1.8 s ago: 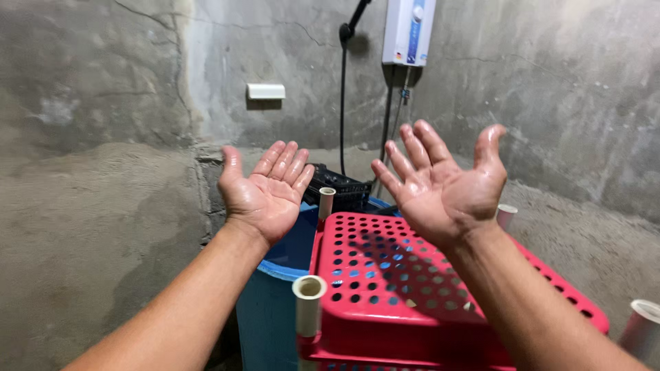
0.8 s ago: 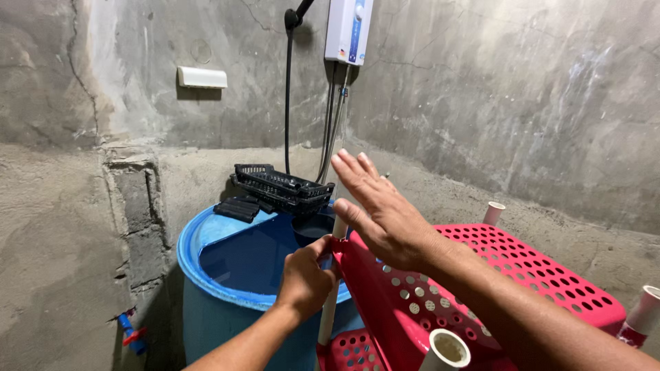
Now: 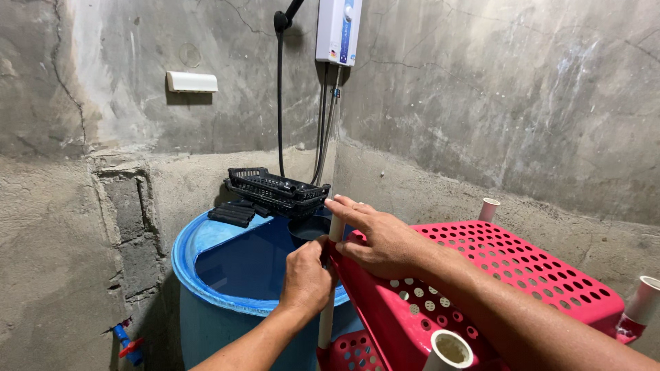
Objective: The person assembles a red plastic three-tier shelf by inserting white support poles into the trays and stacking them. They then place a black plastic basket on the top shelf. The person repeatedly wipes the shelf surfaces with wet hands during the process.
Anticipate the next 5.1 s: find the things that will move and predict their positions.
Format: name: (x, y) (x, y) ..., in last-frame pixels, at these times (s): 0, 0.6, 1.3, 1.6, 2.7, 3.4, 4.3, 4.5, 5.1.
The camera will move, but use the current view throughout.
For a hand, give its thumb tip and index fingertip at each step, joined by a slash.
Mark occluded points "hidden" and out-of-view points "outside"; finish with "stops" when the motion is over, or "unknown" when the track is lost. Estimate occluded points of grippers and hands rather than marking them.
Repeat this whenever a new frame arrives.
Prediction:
red plastic tiered shelf with white poles: (459, 301) (455, 301) (456, 290) (456, 290) (456, 290) (456, 290) (469, 279) (458, 278) (453, 283)
left hand: (333, 258)/(335, 241) (331, 265)/(336, 245) (318, 221)/(329, 209) (406, 150)/(395, 133) (516, 111)/(474, 88) (429, 109)/(434, 139) (464, 186)/(457, 187) (467, 188)/(460, 188) (464, 189)/(454, 187)
right hand: (341, 248)/(330, 200) (340, 247)/(328, 203) (339, 230)/(336, 188) (391, 192)/(387, 166) (573, 125)/(577, 95) (612, 132)/(536, 132) (476, 213)/(457, 210) (463, 220)/(447, 219) (465, 225)/(447, 224)

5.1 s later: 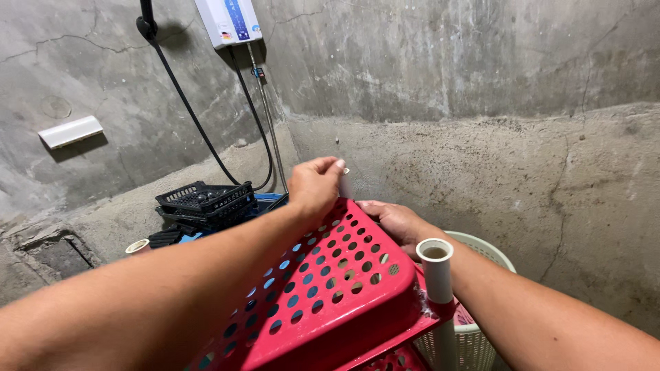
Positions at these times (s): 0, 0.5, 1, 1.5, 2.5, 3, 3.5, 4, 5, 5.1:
red plastic tiered shelf with white poles: (325, 294) (285, 325) stops
left hand: (340, 165)/(336, 163) (184, 183)/(176, 213) (192, 251)/(167, 218) (238, 272)/(200, 247) (254, 286)/(203, 267) (209, 251)/(165, 232) (189, 250)/(182, 225) (201, 265)/(199, 249) (193, 271)/(187, 243) (193, 271)/(187, 245)
right hand: (361, 205)/(343, 209) (367, 173)/(372, 195) (276, 219)/(291, 169) (275, 262)/(288, 212) (280, 284)/(290, 233) (229, 280)/(252, 236) (182, 272)/(214, 222) (213, 267)/(244, 225) (210, 268)/(242, 230) (222, 264)/(253, 223)

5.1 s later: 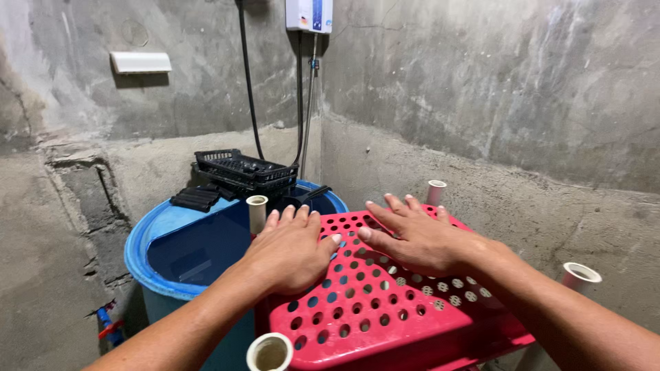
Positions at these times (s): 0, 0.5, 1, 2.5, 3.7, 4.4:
left hand: (335, 236)/(310, 210) (335, 235)/(313, 208) (333, 236)/(312, 210) (438, 289)/(374, 237) (422, 316)/(359, 244) unknown
right hand: (369, 236)/(375, 206) (400, 240)/(405, 210) (395, 243)/(403, 214) (433, 279)/(405, 240) (476, 270)/(484, 195) outside

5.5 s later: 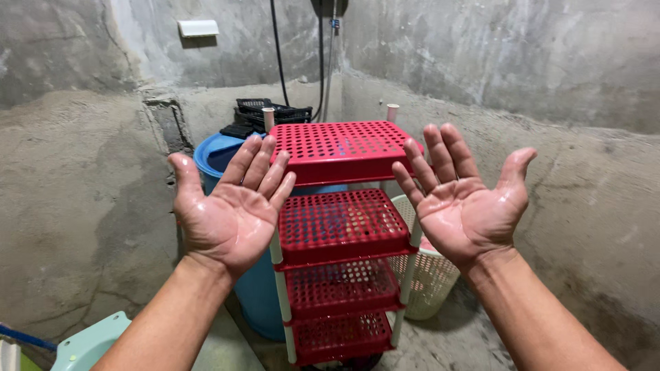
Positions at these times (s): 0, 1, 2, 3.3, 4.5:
red plastic tiered shelf with white poles: (338, 242) (338, 242) (338, 242) (337, 246) (387, 260)
left hand: (165, 155)/(266, 135) (196, 262)/(260, 249) (283, 290)/(256, 258) (280, 290)/(276, 279) (314, 250)/(306, 249)
right hand: (541, 147)/(442, 127) (512, 246)/(432, 234) (401, 287)/(414, 250) (402, 276)/(404, 267) (469, 263)/(470, 257)

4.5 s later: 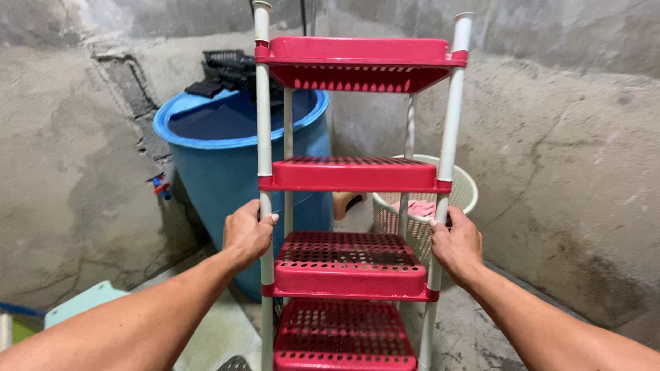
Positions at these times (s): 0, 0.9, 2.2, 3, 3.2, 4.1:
red plastic tiered shelf with white poles: (353, 222) (408, 220) (430, 218) (462, 254) (461, 260) (418, 241)
left hand: (274, 214)/(268, 213) (331, 176)/(329, 181) (346, 131)/(363, 137) (350, 139)/(352, 142) (354, 128)/(357, 135) (373, 96)/(386, 122)
right hand: (435, 222)/(437, 215) (495, 202)/(496, 186) (525, 165)/(523, 169) (581, 123)/(540, 130) (600, 114)/(548, 127) (645, 80)/(540, 129)

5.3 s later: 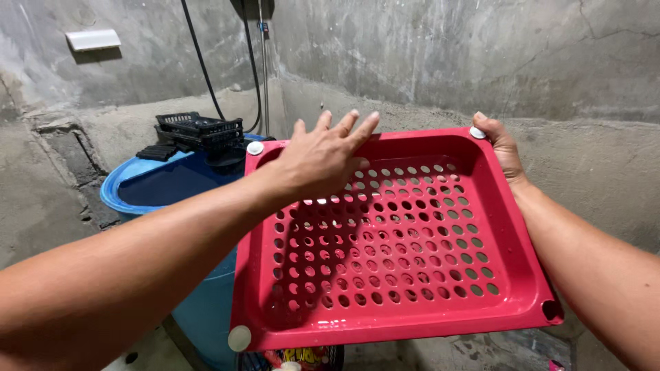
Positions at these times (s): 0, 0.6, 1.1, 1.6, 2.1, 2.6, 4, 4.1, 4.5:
red plastic tiered shelf with white poles: (382, 242) (384, 230) (372, 224) (377, 217) (373, 217) (383, 210) (576, 318) (581, 322) (577, 307)
left hand: (370, 161)/(377, 110) (358, 148)/(370, 126) (357, 137)/(368, 116) (307, 148)/(283, 91) (284, 167)/(289, 168) (286, 158)/(293, 149) (476, 221)/(479, 227) (485, 222)/(485, 231) (494, 227)/(481, 218)
right hand: (479, 117)/(469, 135) (479, 102)/(462, 126) (457, 162)/(510, 129) (469, 153)/(488, 110) (465, 149)/(482, 109) (479, 143)/(480, 108) outside outside outside

